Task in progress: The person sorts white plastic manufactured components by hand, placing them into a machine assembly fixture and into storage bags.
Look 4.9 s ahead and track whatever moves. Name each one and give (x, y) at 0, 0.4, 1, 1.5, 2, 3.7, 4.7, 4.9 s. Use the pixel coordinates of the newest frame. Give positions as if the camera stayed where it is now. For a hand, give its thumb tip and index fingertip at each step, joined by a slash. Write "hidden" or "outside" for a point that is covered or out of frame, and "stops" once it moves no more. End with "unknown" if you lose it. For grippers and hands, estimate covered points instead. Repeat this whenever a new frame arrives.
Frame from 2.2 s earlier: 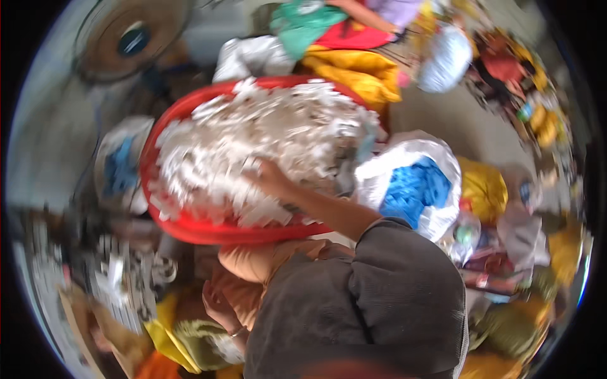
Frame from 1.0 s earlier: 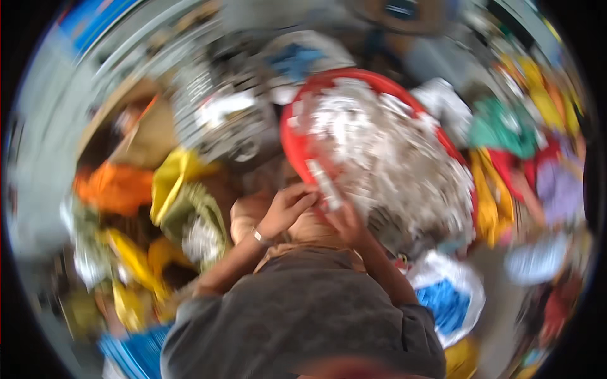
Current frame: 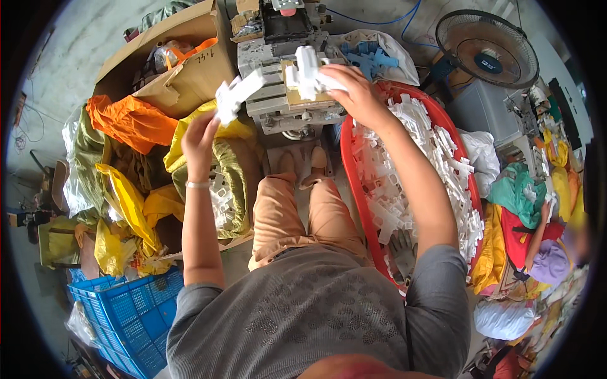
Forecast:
white plastic toy gun shell: (235, 94) (213, 174) hidden hidden hidden hidden hidden hidden
white plastic toy gun shell: hidden hidden hidden hidden (355, 184) (314, 81) stops
white plastic toy gun shell: hidden hidden hidden hidden hidden (385, 169) (395, 195) (400, 195)
left hand: (216, 120)/(215, 112) (192, 190)/(191, 185) (265, 186)/(265, 180) (302, 181)/(302, 177) (353, 193)/(353, 177) (206, 196)/(207, 189) (276, 195)/(276, 188) (248, 155)/(249, 149)
right hand: (334, 90)/(329, 70) (368, 98)/(365, 77) (385, 170)/(386, 157) (388, 171)/(401, 166) (371, 202)/(381, 184) (389, 165)/(386, 161) (401, 207)/(405, 195) (405, 207)/(409, 194)

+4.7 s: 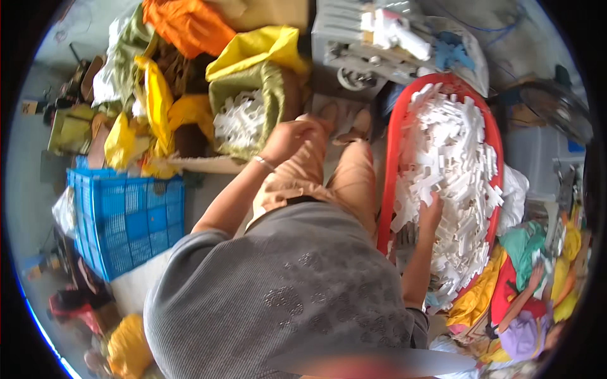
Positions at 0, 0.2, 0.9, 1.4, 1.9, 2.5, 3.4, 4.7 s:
white plastic toy gun shell: (395, 32) (395, 32) (383, 15) (225, 87) hidden hidden hidden hidden
white plastic toy gun shell: (424, 188) (428, 190) (457, 90) (392, 29) (400, 33) stops
olive green woven sack: (247, 110) (247, 110) (247, 110) (247, 110) (257, 118) (220, 112) (241, 126) (246, 117)
left hand: (311, 132)/(313, 126) (299, 80)/(302, 73) (349, 23)/(349, 6) (222, 105)/(217, 98) (240, 149)/(234, 149) (193, 166)/(190, 165) (233, 193)/(232, 189) (212, 128)/(209, 124)
right hand: (423, 202)/(432, 193) (427, 205)/(436, 194) (460, 125)/(466, 110) (420, 57)/(416, 37) (411, 160)/(408, 156) (323, 134)/(318, 132) (282, 156)/(282, 156) (421, 157)/(433, 159)

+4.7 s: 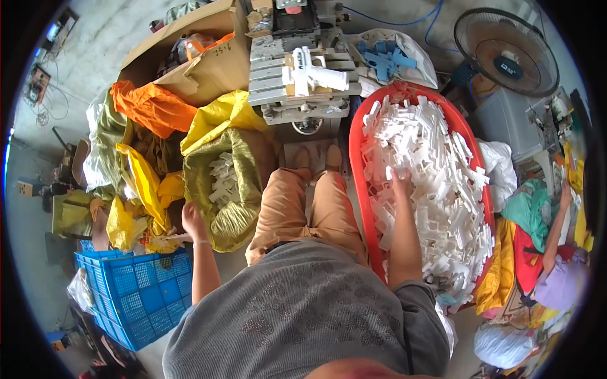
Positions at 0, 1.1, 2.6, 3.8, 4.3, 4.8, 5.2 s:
white plastic toy gun shell: (314, 74) (228, 96) hidden hidden hidden hidden hidden
white plastic toy gun shell: (395, 171) (328, 73) (309, 76) stops
white plastic toy gun shell: hidden hidden (399, 176) (383, 160) (317, 218) (308, 238) (364, 228)
left hand: (195, 205)/(192, 202) (217, 121)/(207, 108) (226, 172)/(227, 167) (292, 89)/(284, 65) (279, 86)/(273, 66) (281, 86)/(273, 66) (287, 86)/(278, 65)
right hand: (392, 170)/(405, 166) (347, 92)/(346, 65) (406, 190)/(408, 178) (393, 187)/(390, 168) (346, 231)/(338, 212) (333, 251)/(320, 233) (378, 246)/(372, 229)

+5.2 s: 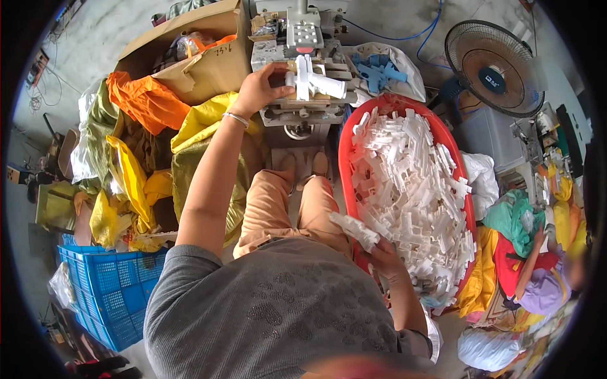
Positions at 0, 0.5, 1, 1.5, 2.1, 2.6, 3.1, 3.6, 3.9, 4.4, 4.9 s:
white plastic toy gun shell: (314, 81) (314, 81) (311, 75) (207, 152) hidden hidden hidden hidden hidden hidden hidden
white plastic toy gun shell: (355, 230) (351, 208) (384, 132) (315, 80) (319, 84) (319, 84) (319, 84) (319, 84) (319, 84) (316, 73) (201, 142)
white plastic toy gun shell: hidden hidden hidden hidden hidden hidden (366, 195) (358, 201) (362, 213) (403, 158) (315, 75)
left hand: (294, 89)/(288, 68) (296, 89)/(292, 67) (289, 86)/(283, 67) (195, 170)/(190, 163) (198, 192)/(197, 189) (230, 179)/(232, 178) (234, 182)/(236, 180) (245, 171)/(247, 168) (254, 117)/(255, 111) (292, 82)/(292, 67) (193, 160)/(189, 155)
right hand: (367, 249)/(361, 232) (364, 233)/(359, 212) (388, 165)/(391, 145) (340, 95)/(329, 78) (380, 221)/(384, 210) (376, 227)/(383, 226) (366, 202)/(376, 196) (353, 214)/(361, 197) (361, 229)/(365, 210) (400, 174)/(404, 157) (334, 91)/(327, 73)

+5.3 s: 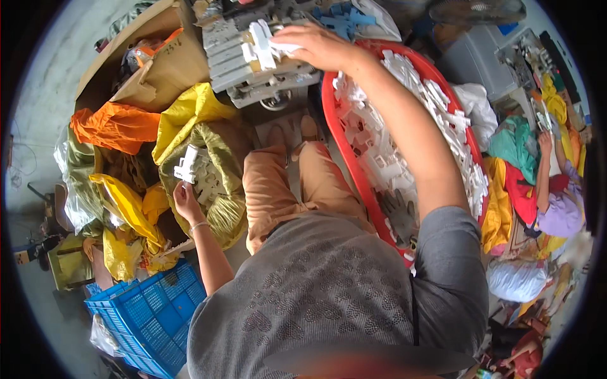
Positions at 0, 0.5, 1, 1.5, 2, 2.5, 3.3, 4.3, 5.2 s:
left hand: (185, 187)/(182, 185) (194, 192)/(193, 190) (269, 173)/(268, 169) (327, 202)/(335, 194) (334, 211)/(343, 204) (313, 208)/(322, 200) (302, 196)/(309, 184) (313, 202)/(314, 202) (285, 186)/(285, 182)
right hand: (289, 52)/(271, 39) (371, 178)/(368, 178) (360, 214)/(358, 210) (362, 235)/(364, 226) (447, 348)/(446, 357) (433, 362)/(439, 377) (446, 358)/(446, 365) (395, 230)/(398, 223) (433, 189)/(448, 184)

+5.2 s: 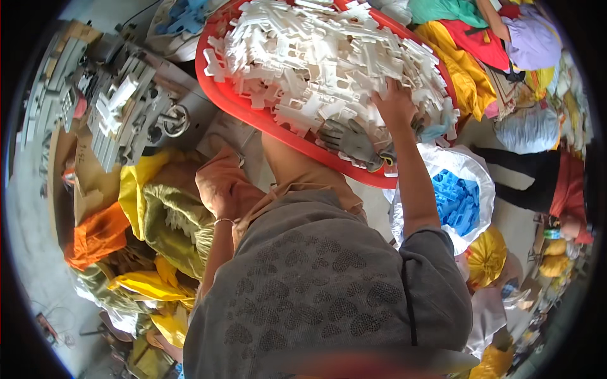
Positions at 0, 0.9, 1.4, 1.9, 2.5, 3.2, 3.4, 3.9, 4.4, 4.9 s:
white plastic toy gun shell: (115, 104) (115, 104) (115, 104) (115, 104) (115, 104) (115, 104) (115, 106) (100, 186) (150, 229) hidden
white plastic toy gun shell: hidden hidden (358, 86) (362, 78) (292, 73) (242, 44) (198, 36) (125, 98) (119, 105) (119, 105)
left hand: (236, 185)/(235, 182) (236, 189)/(235, 184) (237, 186)/(236, 179) (238, 194)/(236, 187) outside (107, 136)/(99, 133) (116, 126)/(105, 118) (116, 205)/(109, 202) (162, 241)/(157, 241) (176, 221)/(177, 217)
right hand: (372, 94)/(386, 79) (352, 71)/(356, 60) (360, 100)/(366, 81) (368, 91)/(375, 78) (307, 68)/(287, 77) (263, 62)/(255, 49) (216, 49)/(208, 35) (134, 89)/(116, 87) (187, 61)/(180, 52) (324, 116)/(316, 104)

